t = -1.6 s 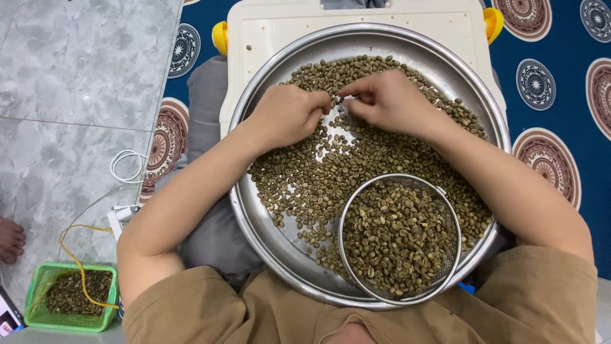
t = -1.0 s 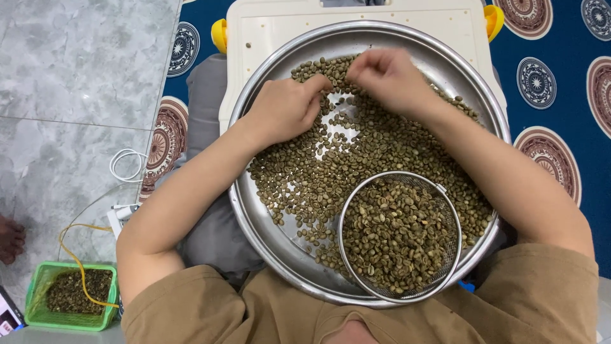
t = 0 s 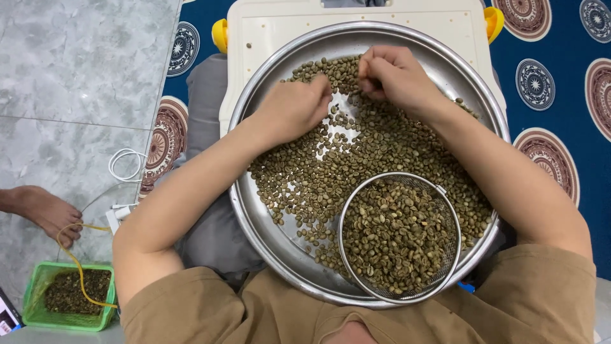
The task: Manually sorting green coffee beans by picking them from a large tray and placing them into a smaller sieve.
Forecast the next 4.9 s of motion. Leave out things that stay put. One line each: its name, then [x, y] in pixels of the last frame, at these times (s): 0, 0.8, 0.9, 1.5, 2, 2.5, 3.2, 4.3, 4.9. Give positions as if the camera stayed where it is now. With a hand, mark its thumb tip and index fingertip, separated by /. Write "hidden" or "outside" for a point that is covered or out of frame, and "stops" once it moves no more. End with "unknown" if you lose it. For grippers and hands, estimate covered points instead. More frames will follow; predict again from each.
left hand: [325, 97]/[319, 92] [314, 101]/[323, 102] [318, 103]/[322, 102] [310, 69]/[310, 78] [306, 92]/[315, 105] [315, 98]/[311, 107] [321, 126]/[327, 134] [339, 85]/[334, 82] [318, 62]/[316, 73]
right hand: [368, 69]/[362, 78] [349, 92]/[342, 91] [359, 72]/[357, 78] [355, 112]/[350, 109] [356, 96]/[350, 100] [360, 115]/[349, 114] [369, 105]/[364, 115] [364, 86]/[357, 80] [359, 88]/[353, 90]

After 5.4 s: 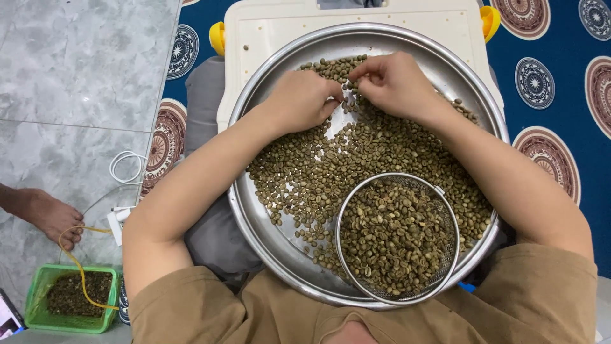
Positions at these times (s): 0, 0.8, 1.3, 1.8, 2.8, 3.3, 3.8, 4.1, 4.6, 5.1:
left hand: [329, 102]/[335, 101] [325, 86]/[331, 86] [312, 81]/[323, 79] [318, 87]/[322, 86] [366, 90]/[395, 84] [364, 83]/[376, 87] [365, 83]/[373, 91] [358, 81]/[366, 87] [372, 100]/[373, 98] [387, 88]/[386, 89]
right hand: [365, 84]/[352, 82] [371, 61]/[371, 69] [360, 87]/[341, 84] [359, 86]/[350, 86] [422, 100]/[415, 91] [402, 96]/[405, 92] [450, 67]/[442, 73] [404, 101]/[399, 94] [403, 90]/[391, 81] [419, 73]/[411, 71]

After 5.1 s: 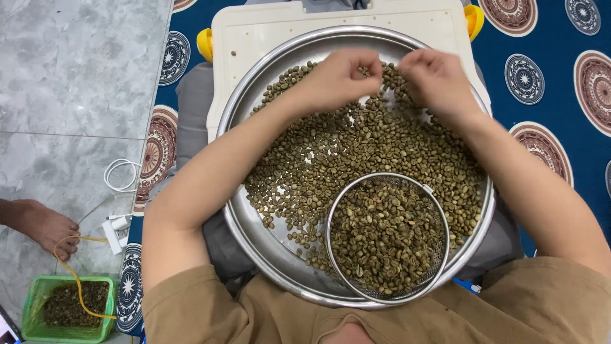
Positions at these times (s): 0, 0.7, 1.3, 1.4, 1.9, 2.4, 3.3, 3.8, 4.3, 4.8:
left hand: [374, 87]/[374, 88] [333, 30]/[328, 45] [352, 83]/[340, 87] [342, 87]/[345, 87] [348, 90]/[343, 95] [335, 40]/[327, 55] [343, 86]/[346, 84] [350, 31]/[337, 62] [350, 44]/[342, 74] [324, 85]/[323, 88]
right hand: [407, 71]/[398, 70] [380, 93]/[374, 87] [378, 90]/[372, 87] [373, 92]/[368, 88] [366, 90]/[363, 86] [388, 76]/[387, 90] [408, 53]/[401, 55] [393, 69]/[385, 84] [374, 85]/[371, 82] [372, 87]/[370, 82]

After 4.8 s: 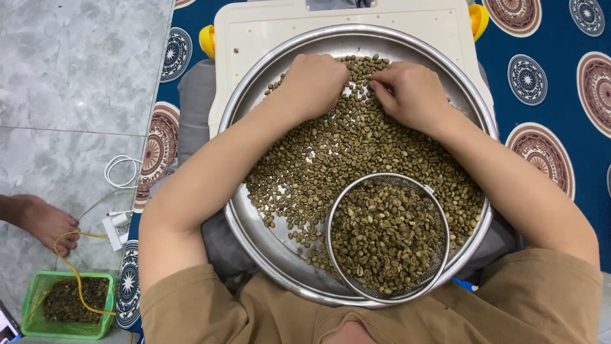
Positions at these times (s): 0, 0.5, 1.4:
left hand: [328, 83]/[327, 87] [345, 77]/[340, 78] [339, 93]/[343, 98]
right hand: [377, 86]/[374, 82] [389, 63]/[382, 70] [368, 67]/[360, 82]

